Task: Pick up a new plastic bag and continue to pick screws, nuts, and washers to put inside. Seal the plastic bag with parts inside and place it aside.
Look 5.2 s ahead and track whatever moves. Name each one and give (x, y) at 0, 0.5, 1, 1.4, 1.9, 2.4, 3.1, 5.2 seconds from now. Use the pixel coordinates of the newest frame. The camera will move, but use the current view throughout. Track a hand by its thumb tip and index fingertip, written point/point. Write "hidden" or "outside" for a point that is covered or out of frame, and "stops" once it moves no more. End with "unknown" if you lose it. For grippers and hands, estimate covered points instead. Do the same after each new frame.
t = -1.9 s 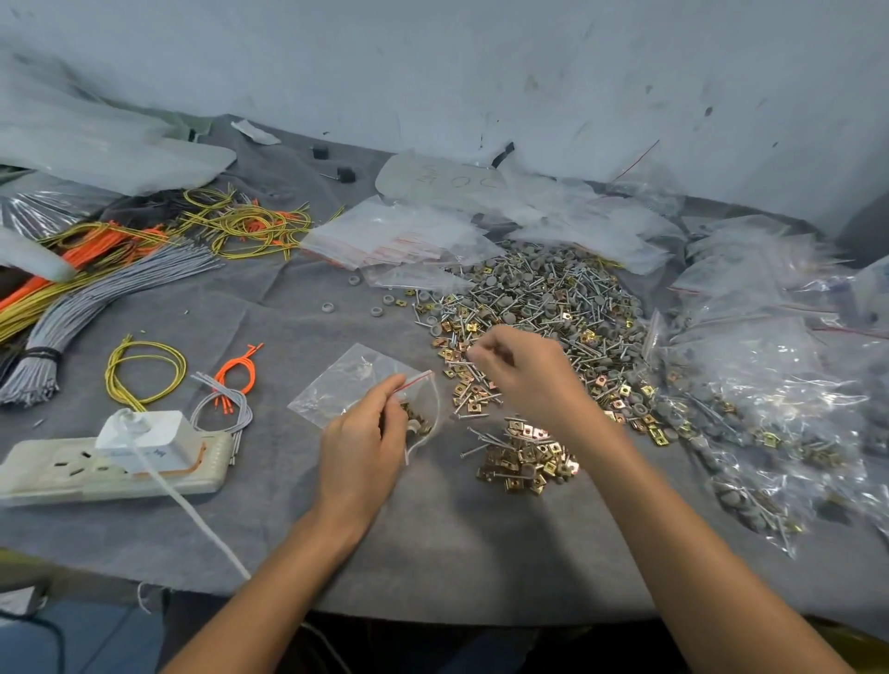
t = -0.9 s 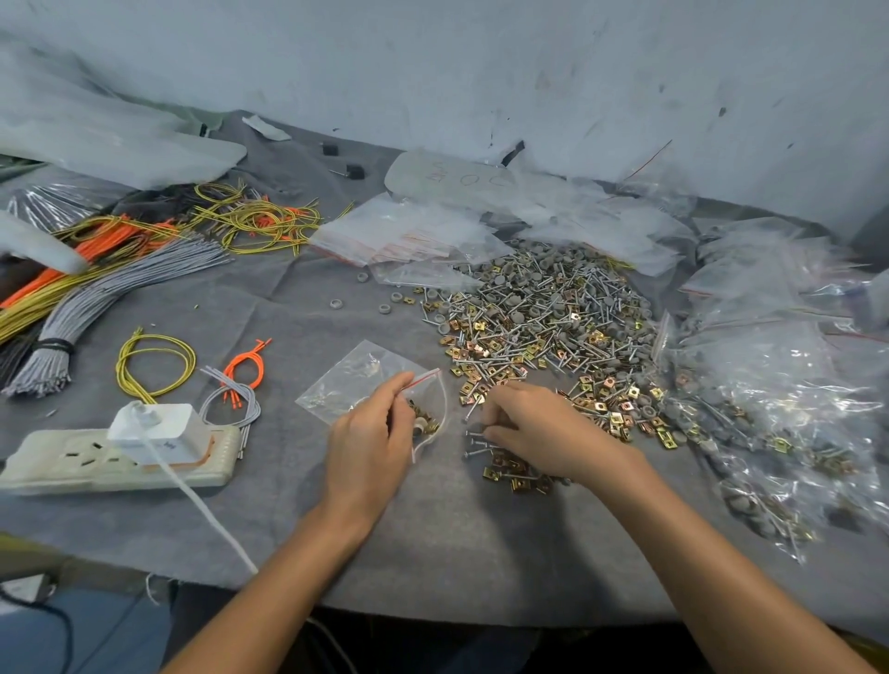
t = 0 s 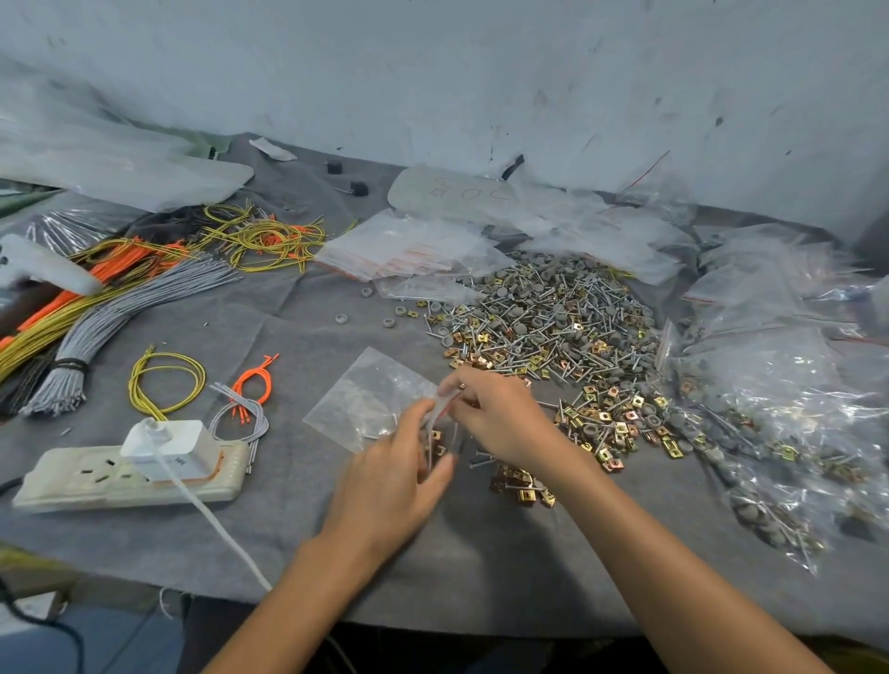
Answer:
clear zip bag with red seal: (378, 400) (427, 411) (466, 392) (501, 454) (524, 483) (552, 461) (629, 491) hidden
clear zip bag with red seal: (428, 289) (428, 289) (428, 289) (428, 289) (428, 289) (428, 289) (428, 289) (447, 289)
left hand: (453, 457)/(438, 404) (396, 427)/(392, 425) (428, 319)/(429, 320) (473, 370)/(480, 361) (497, 381)/(512, 378) (493, 379)/(509, 381) (566, 394)/(557, 399) (406, 295)/(409, 296)
right hand: (450, 402)/(439, 392) (470, 374)/(456, 372) (536, 316)/(519, 280) (490, 368)/(497, 363) (525, 385)/(537, 383) (630, 402)/(632, 405) (744, 493)/(740, 464) (576, 439)/(579, 421)

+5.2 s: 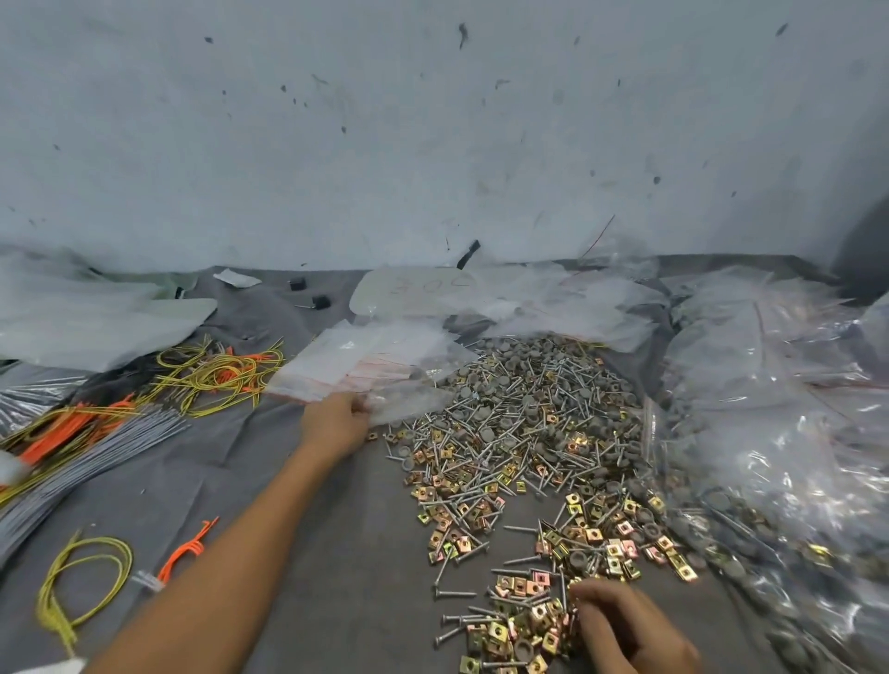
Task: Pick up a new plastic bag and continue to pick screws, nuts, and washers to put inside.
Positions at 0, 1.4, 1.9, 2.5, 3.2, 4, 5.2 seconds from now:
clear zip bag with red seal: (403, 403) outside outside (302, 640) (309, 619) stops
left hand: (362, 415)/(367, 414) outside outside (348, 632)/(359, 600) (372, 621)/(365, 594) (375, 606)/(372, 596) (364, 596)/(374, 578)
right hand: (561, 578)/(554, 563) outside outside/(370, 631) (407, 629)/(411, 553) (527, 534)/(519, 539) (427, 574)/(421, 569) (394, 598)/(404, 591)

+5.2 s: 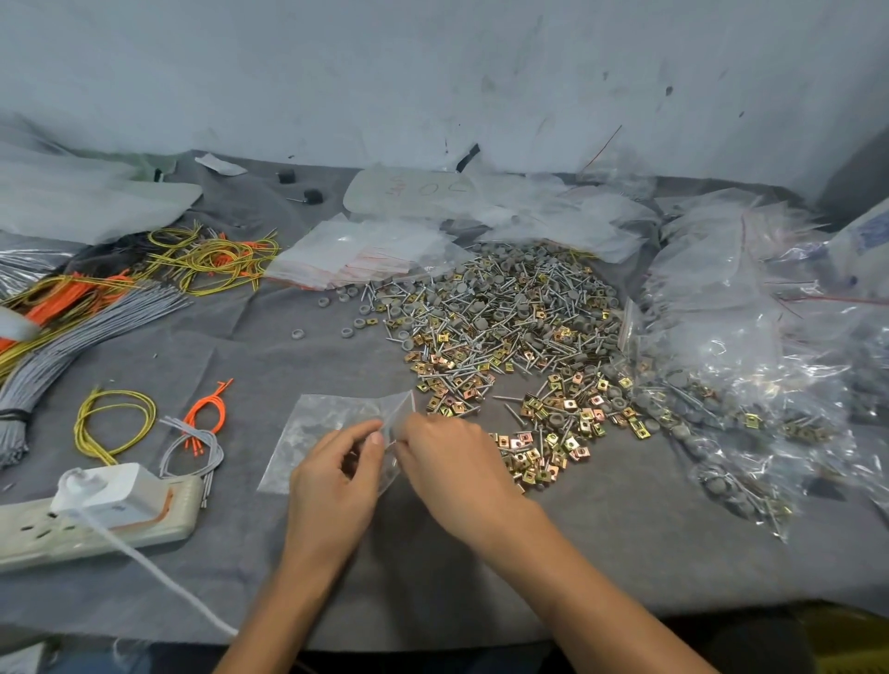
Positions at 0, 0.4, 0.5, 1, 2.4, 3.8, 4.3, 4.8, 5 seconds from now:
right hand: (401, 437)/(409, 434) (509, 381)/(513, 395) (513, 395)/(527, 403) (476, 406)/(488, 423) (431, 411)/(436, 425) (439, 424)/(447, 431) (388, 436)/(396, 442) (459, 452)/(463, 456) (443, 464)/(446, 457)

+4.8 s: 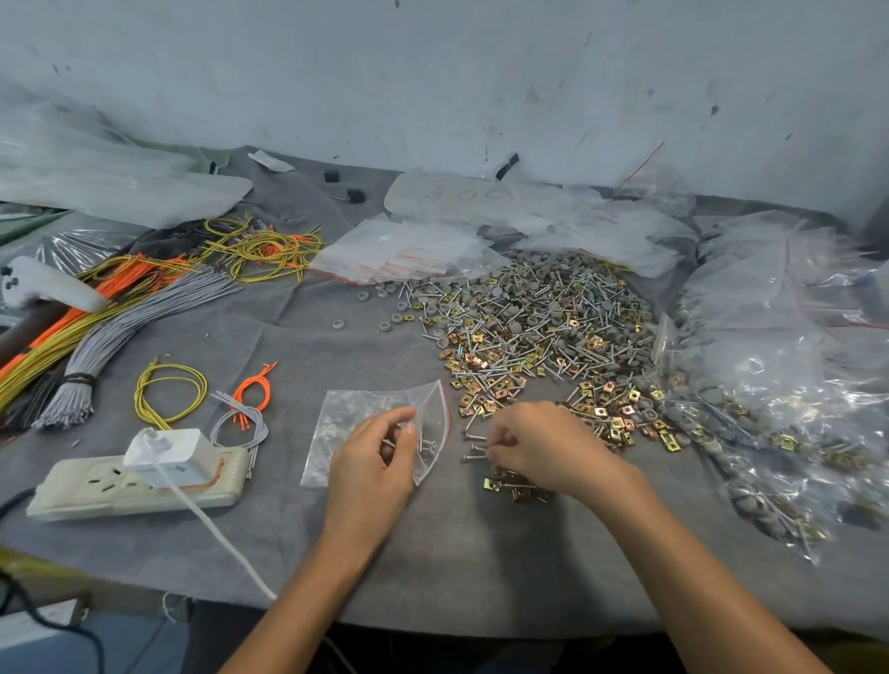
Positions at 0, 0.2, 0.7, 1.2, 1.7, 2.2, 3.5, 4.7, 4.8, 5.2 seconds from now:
right hand: (491, 448)/(494, 452) (474, 458)/(478, 452) (474, 412)/(478, 416) (417, 429)/(426, 426) (576, 420)/(571, 424) (576, 422)/(578, 418) (500, 369)/(495, 373) (629, 334)/(626, 343) (571, 358)/(570, 359) (419, 429)/(421, 427)

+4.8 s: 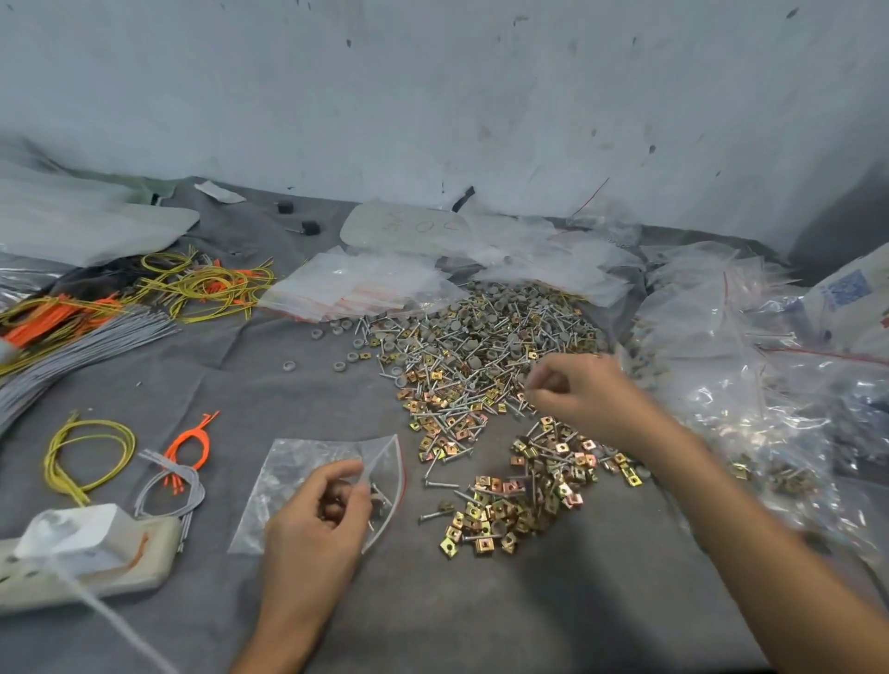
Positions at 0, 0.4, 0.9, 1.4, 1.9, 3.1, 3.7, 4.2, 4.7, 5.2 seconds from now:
clear zip bag with red seal: (314, 489) (311, 495) (305, 509) stops
right hand: (528, 398)/(528, 400) (373, 484)/(375, 480) (478, 407)/(466, 406) (571, 406)/(574, 400) (486, 422)/(496, 428) (520, 384)/(514, 370) (532, 384)/(523, 386) (541, 391)/(539, 398) (546, 372)/(533, 374) (376, 494)/(372, 485)

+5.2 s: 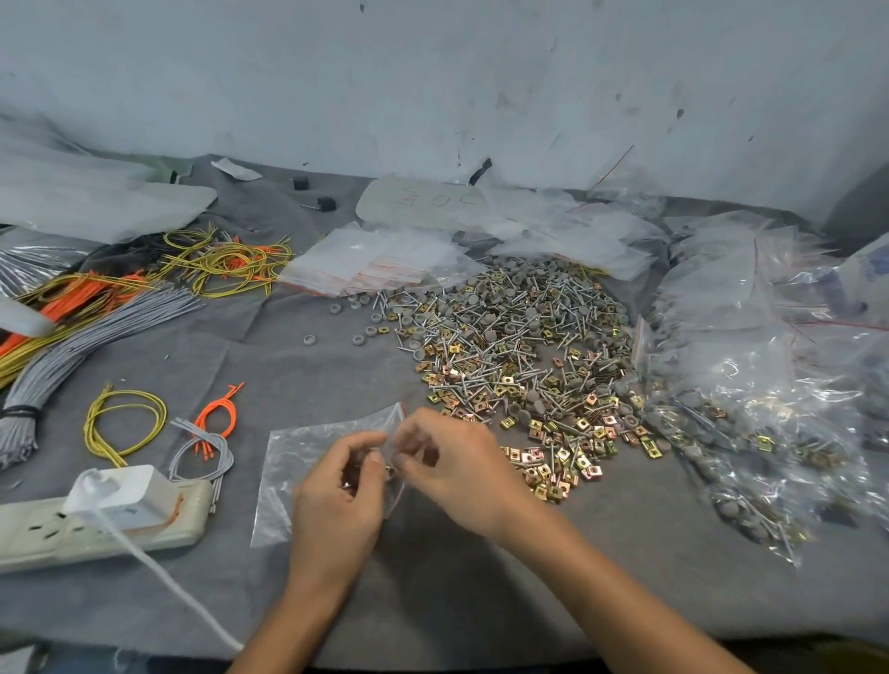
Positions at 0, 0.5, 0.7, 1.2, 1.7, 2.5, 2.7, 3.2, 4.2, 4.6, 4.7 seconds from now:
gray washer: hidden hidden hidden hidden hidden (469, 433) (391, 467) hidden hidden hidden hidden
square brass nut: hidden hidden hidden hidden hidden hidden hidden hidden (512, 437) (478, 444) (466, 451)
right hand: (399, 459)/(395, 450) (492, 402)/(480, 399) (542, 401)/(527, 394) (461, 434)/(462, 435) (444, 439)/(437, 437) (471, 433)/(476, 434) (398, 463)/(406, 460) (454, 454)/(446, 449) (516, 442)/(515, 435) (477, 461)/(483, 447) (465, 463)/(478, 453)

